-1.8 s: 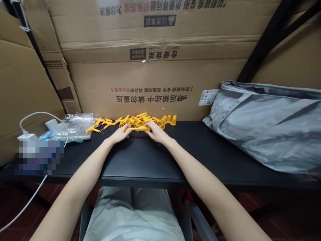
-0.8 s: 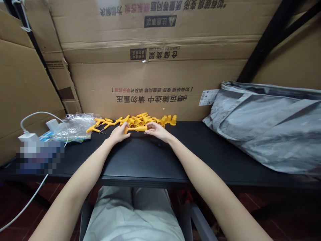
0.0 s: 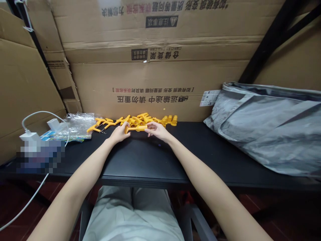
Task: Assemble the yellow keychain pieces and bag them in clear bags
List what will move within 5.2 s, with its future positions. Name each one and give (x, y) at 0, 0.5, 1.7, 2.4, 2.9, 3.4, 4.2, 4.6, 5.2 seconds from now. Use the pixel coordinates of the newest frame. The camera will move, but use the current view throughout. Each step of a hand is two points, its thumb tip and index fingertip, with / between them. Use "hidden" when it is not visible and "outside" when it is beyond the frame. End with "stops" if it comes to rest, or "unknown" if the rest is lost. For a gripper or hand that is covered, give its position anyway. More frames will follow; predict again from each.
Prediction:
yellow T-shaped piece with cap: (137, 129) (139, 129) (138, 127) (138, 128) (139, 128) (138, 129) (139, 128) (142, 124) (147, 111)
left hand: (130, 133)/(130, 127) (132, 133)/(132, 127) (134, 132)/(130, 128) (134, 132)/(131, 129) (134, 132)/(131, 129) (134, 132)/(131, 129) (135, 133)/(132, 128) (134, 130)/(133, 121) (132, 134)/(131, 135)
right hand: (144, 130)/(146, 127) (147, 120)/(148, 133) (144, 130)/(145, 125) (144, 128)/(145, 128) (145, 125)/(148, 131) (144, 127)/(145, 129) (146, 123)/(146, 126) (150, 120)/(149, 122) (147, 115)/(149, 109)

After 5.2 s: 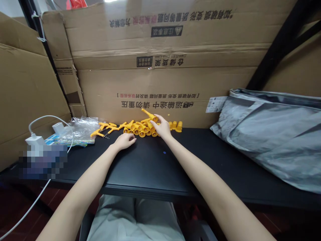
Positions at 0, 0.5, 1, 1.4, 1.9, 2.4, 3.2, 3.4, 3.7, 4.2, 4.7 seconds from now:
yellow T-shaped piece with cap: (151, 116) (147, 121) (146, 122) (146, 122) (146, 122) (146, 122) (146, 122) (146, 122) hidden hidden hidden
yellow T-handle with metal screw: (97, 133) (97, 133) (96, 134) (97, 133) (106, 123) (116, 124) (121, 127) (125, 127) (127, 129) (128, 131) (132, 133)
yellow plastic cap: hidden hidden hidden hidden hidden (170, 126) (173, 126) (172, 122) (152, 128) (149, 132) (147, 133)
left hand: (135, 139)/(135, 141) (135, 140)/(134, 141) (105, 136)/(102, 130) (101, 134)/(100, 130) (108, 124)/(108, 123) (117, 126)/(117, 126) (123, 129)/(122, 126) (125, 130)/(124, 127) (128, 132)/(128, 128) (128, 134)/(129, 130) (130, 135)/(131, 131)
right hand: (151, 121)/(153, 115) (146, 127)/(145, 122) (175, 126)/(172, 122) (183, 134)/(178, 131) (176, 136)/(172, 132) (169, 129)/(165, 129) (172, 128)/(173, 126) (170, 126)/(171, 121) (155, 133)/(152, 126) (155, 136)/(149, 130) (152, 137)/(146, 132)

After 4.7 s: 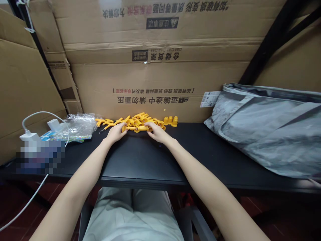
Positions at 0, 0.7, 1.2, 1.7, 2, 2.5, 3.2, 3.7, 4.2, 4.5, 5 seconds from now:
yellow T-handle with metal screw: (128, 128) (130, 128) (130, 128) (130, 128) (130, 128) (130, 128) (131, 129) (133, 129) (133, 129) (133, 129) (146, 114)
yellow plastic cap: (143, 128) (142, 128) (142, 128) (142, 127) (142, 128) (142, 128) (144, 129) (145, 129) (146, 131) (146, 130) (156, 119)
left hand: (127, 130)/(127, 126) (129, 130)/(130, 126) (129, 130)/(130, 125) (129, 130)/(129, 125) (129, 130)/(130, 126) (129, 131)/(129, 126) (133, 133)/(131, 127) (135, 133)/(133, 126) (136, 133)/(134, 126) (135, 132)/(134, 124) (113, 130)/(108, 125)
right hand: (148, 131)/(143, 127) (145, 126)/(142, 124) (143, 127)/(147, 128) (143, 129)/(145, 124) (143, 128)/(147, 128) (143, 127)/(144, 128) (143, 132)/(142, 129) (142, 128)/(147, 132) (143, 128)/(147, 132) (143, 128)/(145, 129) (157, 116)/(158, 117)

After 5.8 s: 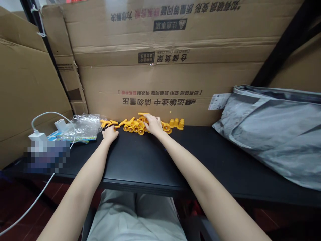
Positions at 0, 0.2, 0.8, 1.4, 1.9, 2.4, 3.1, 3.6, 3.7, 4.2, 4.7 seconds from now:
yellow T-handle with metal screw: (113, 128) (113, 129) (114, 129) (114, 129) (114, 129) (115, 129) (115, 131) (122, 126) (123, 126) (127, 129) (133, 132)
yellow plastic cap: (181, 127) (181, 127) (181, 127) (181, 123) (181, 125) (184, 128) (180, 128) (163, 122) (156, 126) (149, 133) (148, 133)
left hand: (117, 132)/(116, 129) (117, 132)/(117, 130) (118, 132)/(118, 131) (118, 132)/(118, 131) (118, 132)/(118, 132) (117, 131)/(118, 131) (114, 134)/(116, 131) (122, 129)/(124, 126) (124, 130)/(126, 127) (127, 132)/(128, 129) (133, 133)/(134, 131)
right hand: (145, 122)/(143, 116) (141, 125)/(140, 119) (140, 122)/(139, 118) (183, 122)/(182, 116) (175, 127)/(177, 125) (176, 131)/(180, 129) (177, 130)/(179, 129) (162, 125)/(162, 119) (157, 130)/(154, 123) (151, 136)/(147, 131) (147, 136)/(144, 130)

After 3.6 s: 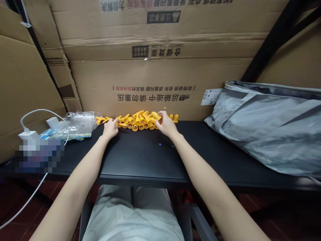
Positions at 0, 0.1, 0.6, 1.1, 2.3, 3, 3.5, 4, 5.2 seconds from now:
yellow T-handle with metal screw: (117, 123) (119, 122) (122, 125) (128, 128) stops
yellow plastic cap: (157, 117) (150, 121) (144, 129) (143, 129) (141, 129) (142, 126) (144, 128) (143, 128) (141, 127)
left hand: (117, 126)/(120, 123) (119, 127)/(121, 123) (122, 128)/(124, 125) (128, 129)/(130, 127) (130, 131)/(131, 128) (127, 130)/(129, 127) stops
right hand: (156, 120)/(156, 114) (152, 125)/(149, 119) (146, 131)/(142, 127) (142, 132)/(139, 126) (143, 132)/(138, 127) (143, 129)/(143, 126) (148, 118)/(148, 135) (145, 131)/(147, 129) (143, 125)/(144, 127)

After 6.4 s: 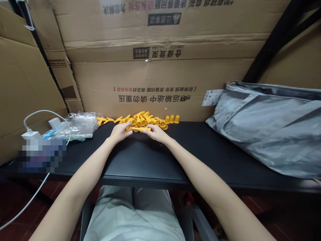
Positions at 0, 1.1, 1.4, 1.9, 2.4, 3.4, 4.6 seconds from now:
yellow T-handle with metal screw: (131, 129) (135, 115) (135, 109) (134, 116) stops
yellow plastic cap: (144, 129) (148, 121) (143, 117) (139, 122) hidden hidden hidden
yellow T-handle with metal screw: hidden (107, 121) (107, 121) (107, 121) (107, 121) (105, 120) (114, 122)
left hand: (130, 131)/(133, 127) (118, 128)/(113, 121) (114, 129)/(108, 125) (114, 128)/(110, 125) (110, 128)/(108, 126) (109, 117)/(109, 118) (116, 125)/(114, 126)
right hand: (142, 130)/(146, 133) (147, 120)/(147, 118) (139, 119)/(138, 113) (133, 122)/(133, 118) (145, 120)/(143, 114) (172, 122)/(170, 119) (170, 122)/(168, 119)

